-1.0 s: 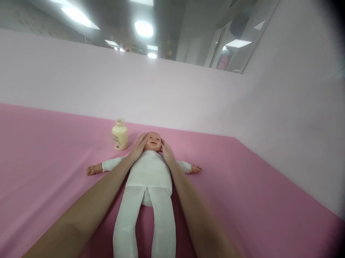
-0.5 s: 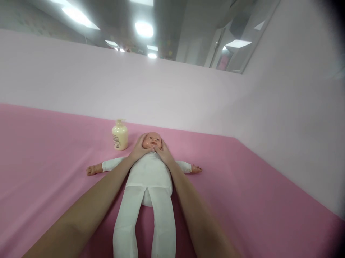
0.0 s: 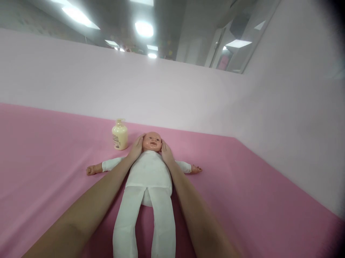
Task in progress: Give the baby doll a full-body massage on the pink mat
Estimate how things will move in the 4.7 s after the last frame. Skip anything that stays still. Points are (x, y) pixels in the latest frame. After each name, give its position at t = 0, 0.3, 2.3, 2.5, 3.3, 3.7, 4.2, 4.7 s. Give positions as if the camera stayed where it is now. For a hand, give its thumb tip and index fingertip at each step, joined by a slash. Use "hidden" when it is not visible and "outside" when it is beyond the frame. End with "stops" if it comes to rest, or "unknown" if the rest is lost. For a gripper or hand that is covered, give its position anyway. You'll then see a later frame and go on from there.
left hand: (142, 137)/(146, 134) (144, 143)/(146, 134) (151, 142)/(153, 136) (152, 142)/(153, 136) (144, 143)/(146, 135) (152, 146)/(153, 134) (150, 142)/(150, 134) (150, 142)/(147, 132)
right hand: (162, 141)/(157, 138) (160, 147)/(157, 138) (156, 150)/(159, 136) unknown

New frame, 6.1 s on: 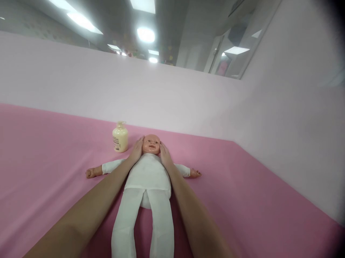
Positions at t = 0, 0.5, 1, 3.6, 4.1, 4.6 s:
left hand: (142, 140)/(144, 135) (149, 144)/(147, 136) (148, 142)/(145, 135) (145, 141)/(144, 135) unknown

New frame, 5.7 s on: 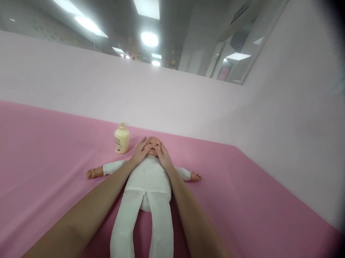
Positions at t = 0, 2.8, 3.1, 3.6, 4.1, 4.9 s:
left hand: (151, 145)/(150, 137) (145, 143)/(145, 138) (153, 150)/(146, 137) (155, 154)/(147, 136) (154, 155)/(146, 136) (144, 153)/(146, 136)
right hand: (156, 147)/(160, 140) (159, 151)/(158, 141) (155, 154)/(161, 141) (153, 154)/(162, 142) (157, 154)/(162, 142) (157, 155)/(162, 142)

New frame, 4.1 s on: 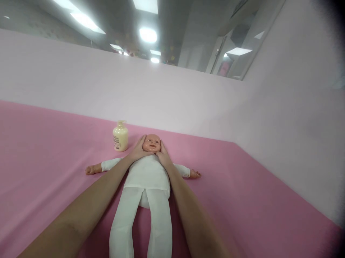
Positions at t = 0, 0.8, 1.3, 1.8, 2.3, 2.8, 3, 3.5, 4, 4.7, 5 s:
left hand: (154, 152)/(145, 134) (143, 150)/(145, 134) (143, 150)/(145, 134) (142, 148)/(147, 134) (147, 141)/(145, 134) (151, 146)/(145, 134) (151, 146)/(146, 134) (148, 141)/(146, 134) (144, 139)/(145, 134) stops

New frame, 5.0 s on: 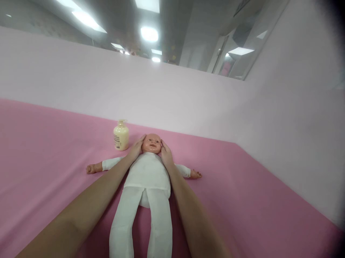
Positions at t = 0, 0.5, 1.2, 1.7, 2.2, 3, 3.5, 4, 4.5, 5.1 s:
baby doll with white cloth body: (148, 177) (148, 177) (148, 177) (148, 177) (147, 177) (143, 185) stops
left hand: (144, 139)/(146, 133) (152, 145)/(146, 133) (148, 141)/(151, 136) (147, 140)/(146, 133) (146, 141)/(148, 135) (126, 126)/(129, 115) (126, 126)/(127, 117) (165, 139)/(178, 119) (197, 181)/(214, 147) (161, 129)/(179, 106)
right hand: (161, 144)/(160, 138) (155, 144)/(161, 138) (157, 144)/(155, 136) (158, 142)/(161, 138) (157, 144)/(156, 136) (144, 145)/(131, 139) (141, 145)/(126, 137) (166, 127)/(162, 109) (219, 123)/(205, 97) (143, 157)/(164, 120)

